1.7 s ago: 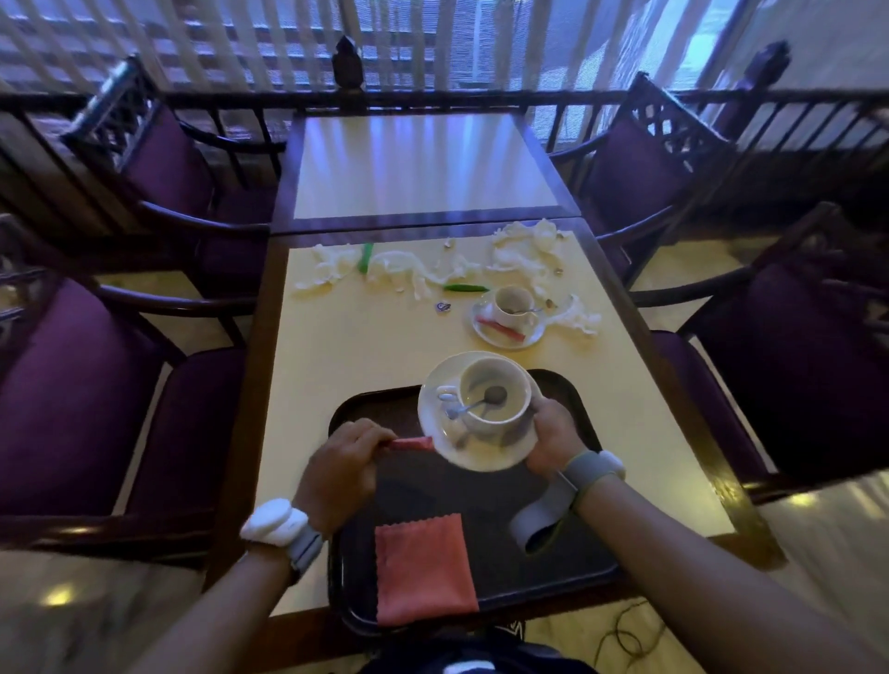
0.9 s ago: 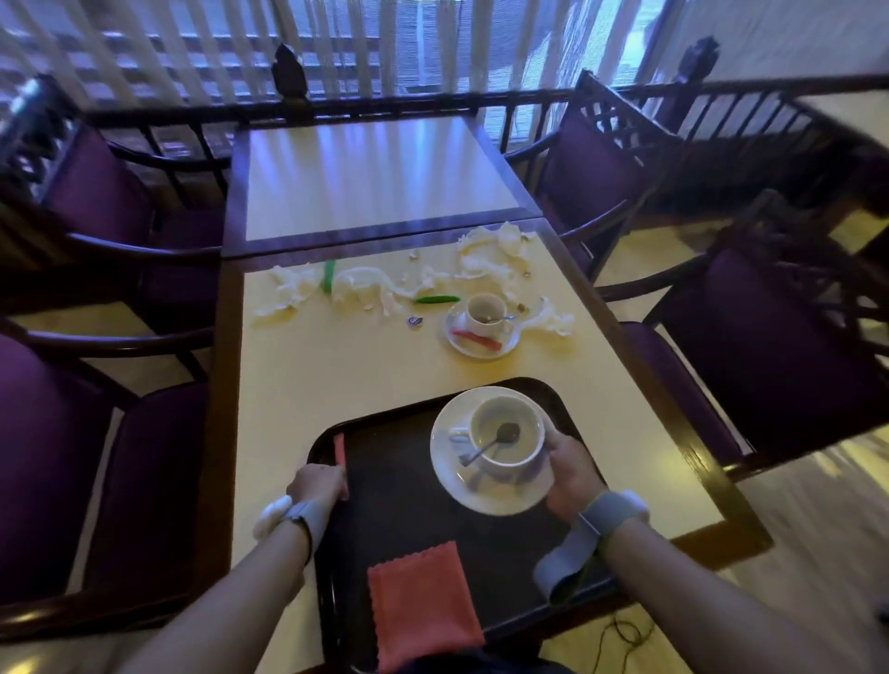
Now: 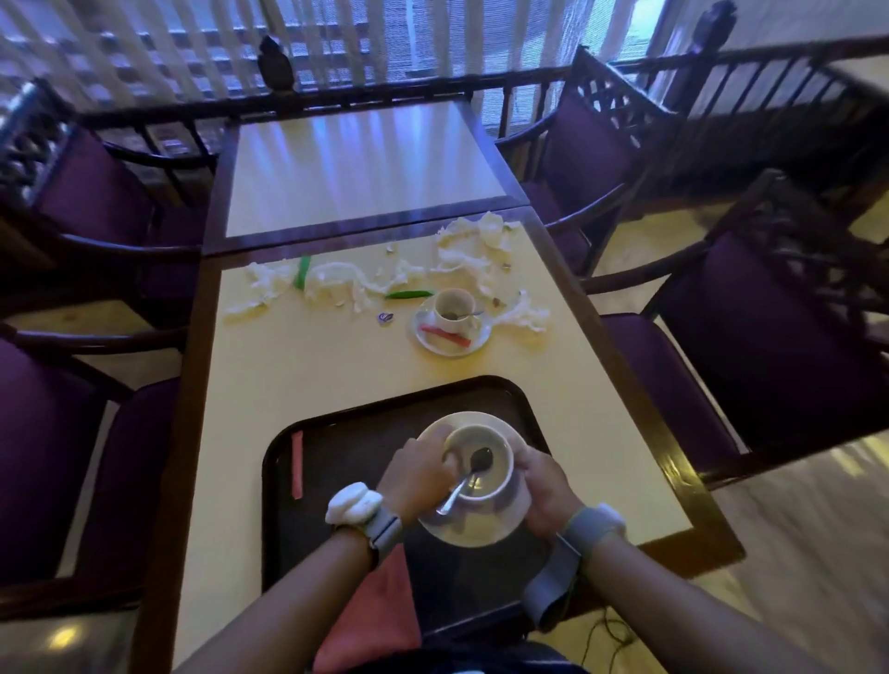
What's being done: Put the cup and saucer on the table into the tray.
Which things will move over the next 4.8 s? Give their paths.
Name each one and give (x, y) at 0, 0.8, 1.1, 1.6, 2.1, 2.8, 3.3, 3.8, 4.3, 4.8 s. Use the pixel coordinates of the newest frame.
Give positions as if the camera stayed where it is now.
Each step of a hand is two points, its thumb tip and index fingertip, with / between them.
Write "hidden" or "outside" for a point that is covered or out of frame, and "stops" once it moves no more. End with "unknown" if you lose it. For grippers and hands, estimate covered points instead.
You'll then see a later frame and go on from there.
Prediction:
white saucer: (472, 484) (483, 432) (480, 424) (484, 427) (478, 428) (482, 435) stops
white cup: (476, 463) (405, 465) (391, 467) (391, 472) (403, 465) (419, 467) (425, 493) (492, 509) (499, 505) (502, 506)
metal teaspoon: (465, 479) (399, 485) (385, 487) (386, 491) (398, 484) (438, 472) (522, 492) (551, 490) (542, 484) (541, 488)
left hand: (454, 450)/(464, 436) (383, 461)/(394, 462) (369, 461)/(381, 462) (367, 466)/(380, 468) (374, 463)/(384, 456) (394, 453)/(397, 443) (404, 492)/(410, 485) (476, 505)/(476, 499) (488, 505)/(481, 495) (492, 509)/(482, 504)
right hand: (496, 445)/(483, 456) (514, 411)/(505, 421) (510, 406)/(505, 416) (515, 415)/(524, 412) (497, 429)/(486, 430) (431, 479)/(450, 494) (527, 504)/(523, 530) (554, 519)/(555, 529) (556, 510)/(559, 533) (551, 497)/(560, 507)

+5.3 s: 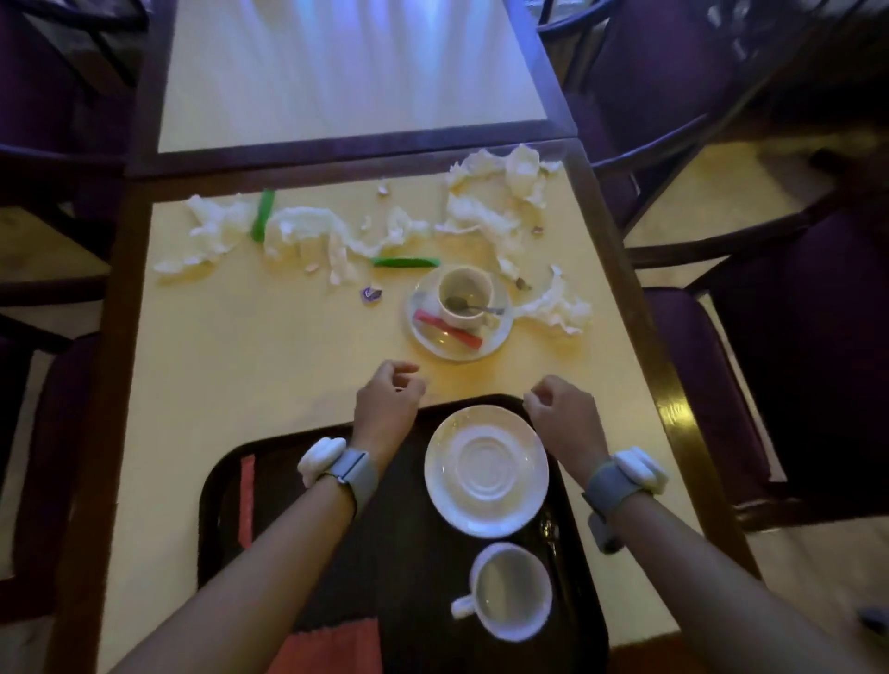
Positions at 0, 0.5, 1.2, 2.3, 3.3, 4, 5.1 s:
white saucer: (460, 315) (458, 314) (456, 334) (536, 468) (496, 496) (450, 480) (455, 536)
white cup: (465, 295) (466, 294) (463, 312) (558, 433) (514, 466) (461, 455) (450, 533)
metal teaspoon: (475, 307) (476, 307) (474, 324) (579, 454) (535, 484) (481, 474) (460, 566)
red sugar sachet: (449, 328) (450, 327) (444, 347) (525, 500) (390, 574) (211, 640) (211, 640)
left hand: (422, 382)/(420, 373) (425, 310)/(409, 322) (417, 339)/(404, 339) (465, 461)/(453, 465) (350, 558)/(359, 547) (234, 554)/(250, 557) (409, 563)/(436, 517)
right hand: (528, 399)/(530, 408) (510, 322)/(515, 329) (508, 342)/(512, 354) (581, 436)/(571, 431) (548, 475)/(543, 481) (490, 466)/(481, 463) (494, 485)/(483, 499)

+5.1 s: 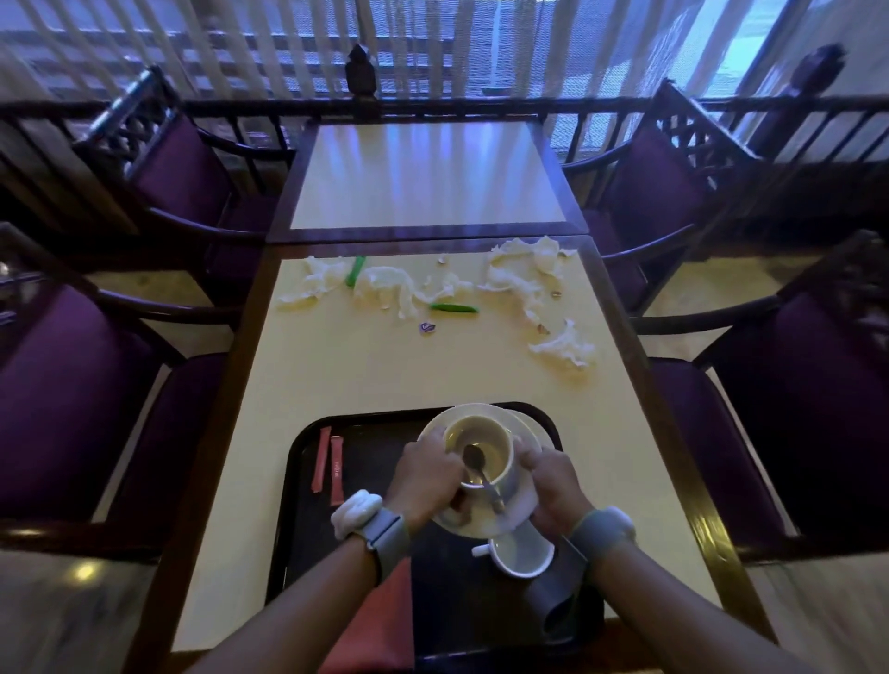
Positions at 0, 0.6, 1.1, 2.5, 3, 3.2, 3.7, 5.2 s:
white saucer: (481, 479) (520, 442) (518, 453) (506, 450) stops
white cup: (479, 453) (412, 430) (401, 443) (428, 478) (441, 480) (443, 490) (469, 567) (505, 612)
metal teaspoon: (485, 478) (403, 455) (393, 469) (444, 497) (455, 497) (461, 504) (577, 540) (572, 538)
left hand: (451, 459)/(471, 439) (385, 439)/(404, 429) (376, 449)/(392, 439) (403, 464)/(418, 445) (424, 462)/(425, 446) (429, 468)/(432, 454) (452, 543)/(481, 539) (494, 588)/(480, 595)
right hand: (512, 441)/(503, 450) (543, 433)/(541, 439) (540, 453)/(541, 450) (479, 454)/(476, 465) (447, 506)/(454, 520) (467, 523)/(475, 531) (572, 553)/(575, 563) (577, 565)/(575, 576)

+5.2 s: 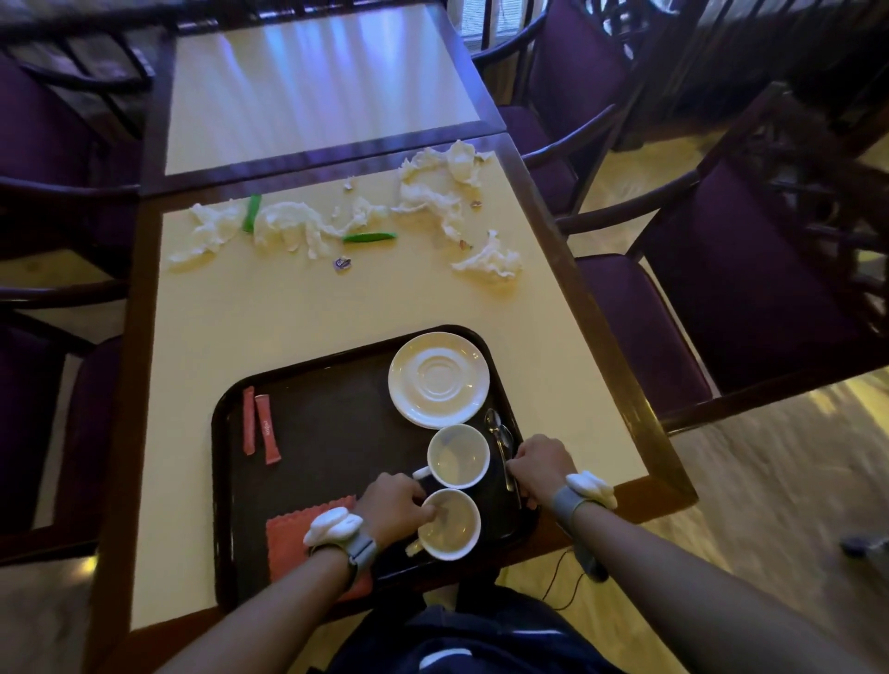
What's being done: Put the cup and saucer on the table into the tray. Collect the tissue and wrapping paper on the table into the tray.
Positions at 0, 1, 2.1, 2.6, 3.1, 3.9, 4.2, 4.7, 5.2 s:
crumpled white tissue: (488, 258) (488, 258) (444, 238) (462, 233) (496, 197) hidden hidden hidden hidden
long crumpled white tissue: (432, 203) (432, 203) (432, 203) (432, 214) (437, 219) (419, 235) (420, 246) (471, 213) (468, 221)
green sugar sachet: (368, 238) (368, 238) (368, 238) (368, 238) (368, 238) (372, 229) (355, 222) hidden hidden
small twisted white tissue: (364, 213) (364, 213) (364, 213) (364, 213) (364, 213) (365, 231) (350, 229) (353, 235) (387, 196)
left hand: (435, 505)/(425, 513) (365, 315)/(362, 302) (340, 291)/(354, 273) (351, 271)/(363, 272) (378, 215)/(357, 215) (371, 236)/(357, 245) (357, 232)/(348, 242) (351, 245)/(353, 224) (396, 191)/(382, 190)
right hand: (514, 468)/(513, 478) (473, 285)/(483, 266) (436, 235)/(452, 230) (446, 225)/(457, 242) (485, 195)/(494, 187) (428, 248)/(423, 232) (420, 247)/(435, 253) (472, 213)/(477, 187) (465, 220)/(473, 218)

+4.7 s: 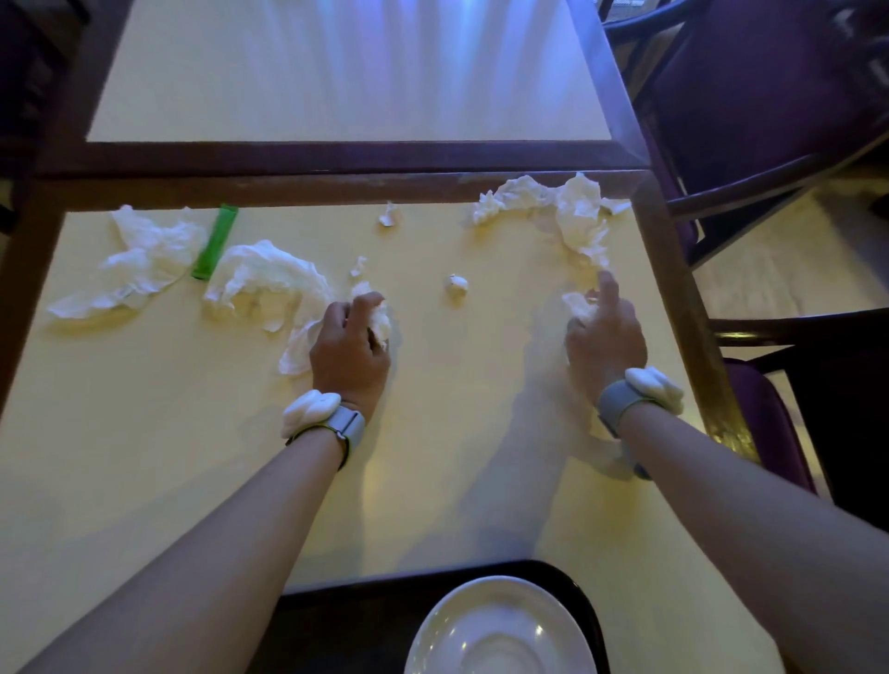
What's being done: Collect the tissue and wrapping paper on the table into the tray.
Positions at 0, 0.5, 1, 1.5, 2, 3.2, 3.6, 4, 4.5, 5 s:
long crumpled white tissue: (578, 306) (568, 315) (537, 346) (502, 486) outside outside hidden hidden hidden hidden
small twisted white tissue: (376, 318) (446, 259) (444, 337) (380, 533) outside hidden hidden hidden hidden hidden
large arched white tissue: (271, 281) (271, 281) (271, 281) (271, 281) (271, 281) (271, 281) (290, 288) (302, 296) (337, 291) (334, 302)
ragged white tissue: (557, 206) (557, 206) (557, 206) (557, 206) (557, 206) (557, 206) (557, 206) (485, 207) (543, 230) (585, 234)
left hand: (369, 337)/(380, 303) (465, 256)/(440, 246) (441, 359)/(444, 335) (399, 556)/(398, 525) outside (366, 352)/(347, 303) (359, 354)/(341, 349) (362, 356)/(348, 338) (360, 358)/(352, 356) (367, 349)/(352, 349)
right hand: (587, 317)/(603, 272) (568, 322)/(584, 320) (543, 337)/(553, 340) (495, 527)/(535, 561) outside (526, 293)/(553, 239) (517, 198)/(562, 160) (462, 237)/(475, 217) (540, 231)/(550, 195) (582, 241)/(592, 228)

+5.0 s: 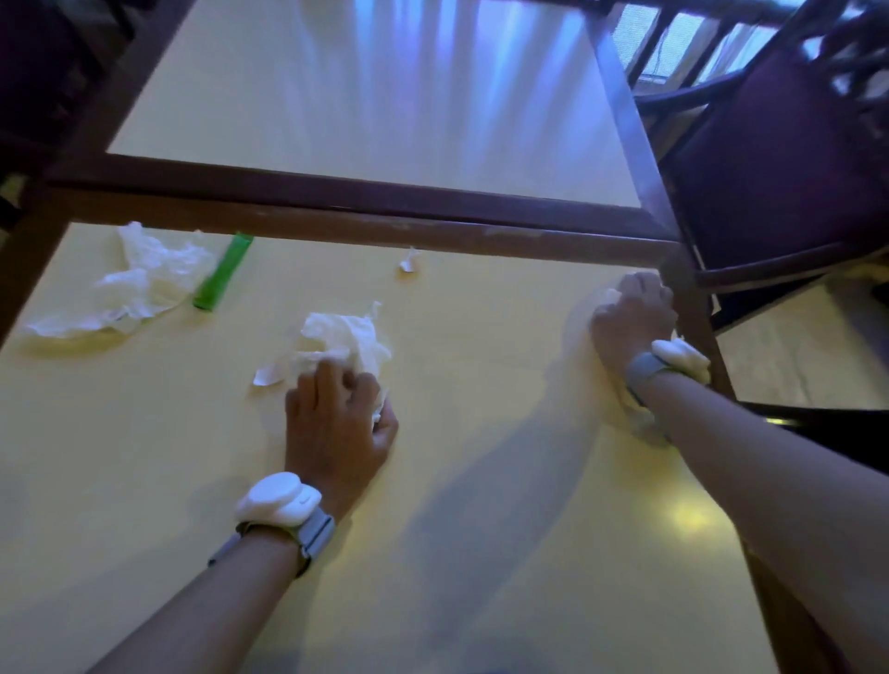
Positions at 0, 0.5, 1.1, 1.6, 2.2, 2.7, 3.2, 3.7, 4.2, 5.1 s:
large arched white tissue: (343, 343) (346, 329) (375, 326) (387, 332) (357, 319) (227, 265) (234, 288) (142, 369) (158, 471) (175, 474)
ragged white tissue: (611, 297) (588, 293) (446, 252) (415, 259) (398, 288) (397, 290) (398, 289) (268, 369) (282, 398) hidden
crumpled white tissue with tail: (139, 282) (139, 282) (139, 282) (139, 282) (139, 282) (104, 273) (100, 314) (38, 417) (19, 550) (23, 570)
green sugar sachet: (222, 271) (222, 271) (222, 271) (222, 271) (222, 271) (250, 258) (230, 251) (104, 323) (106, 439) (135, 452)
torn white tissue scrap: (265, 375) (265, 375) (265, 375) (265, 375) (265, 375) (265, 375) (265, 375) (265, 375) (254, 357) hidden
left hand: (374, 402)/(358, 400) (401, 374)/(388, 343) (381, 321)/(362, 295) (384, 326)/(376, 324) (365, 304)/(351, 320) (221, 255)/(204, 266) (217, 288)/(210, 280) (133, 370)/(111, 327) (141, 481)/(112, 441) (145, 505)/(147, 469)
right hand: (611, 307)/(621, 294) (578, 302)/(587, 286) (436, 256)/(428, 236) (380, 270)/(410, 243) (396, 290)/(392, 282) (391, 293)/(391, 283) (394, 296)/(395, 287) (247, 378)/(227, 319) (246, 420)/(251, 377) (264, 481)/(277, 472)

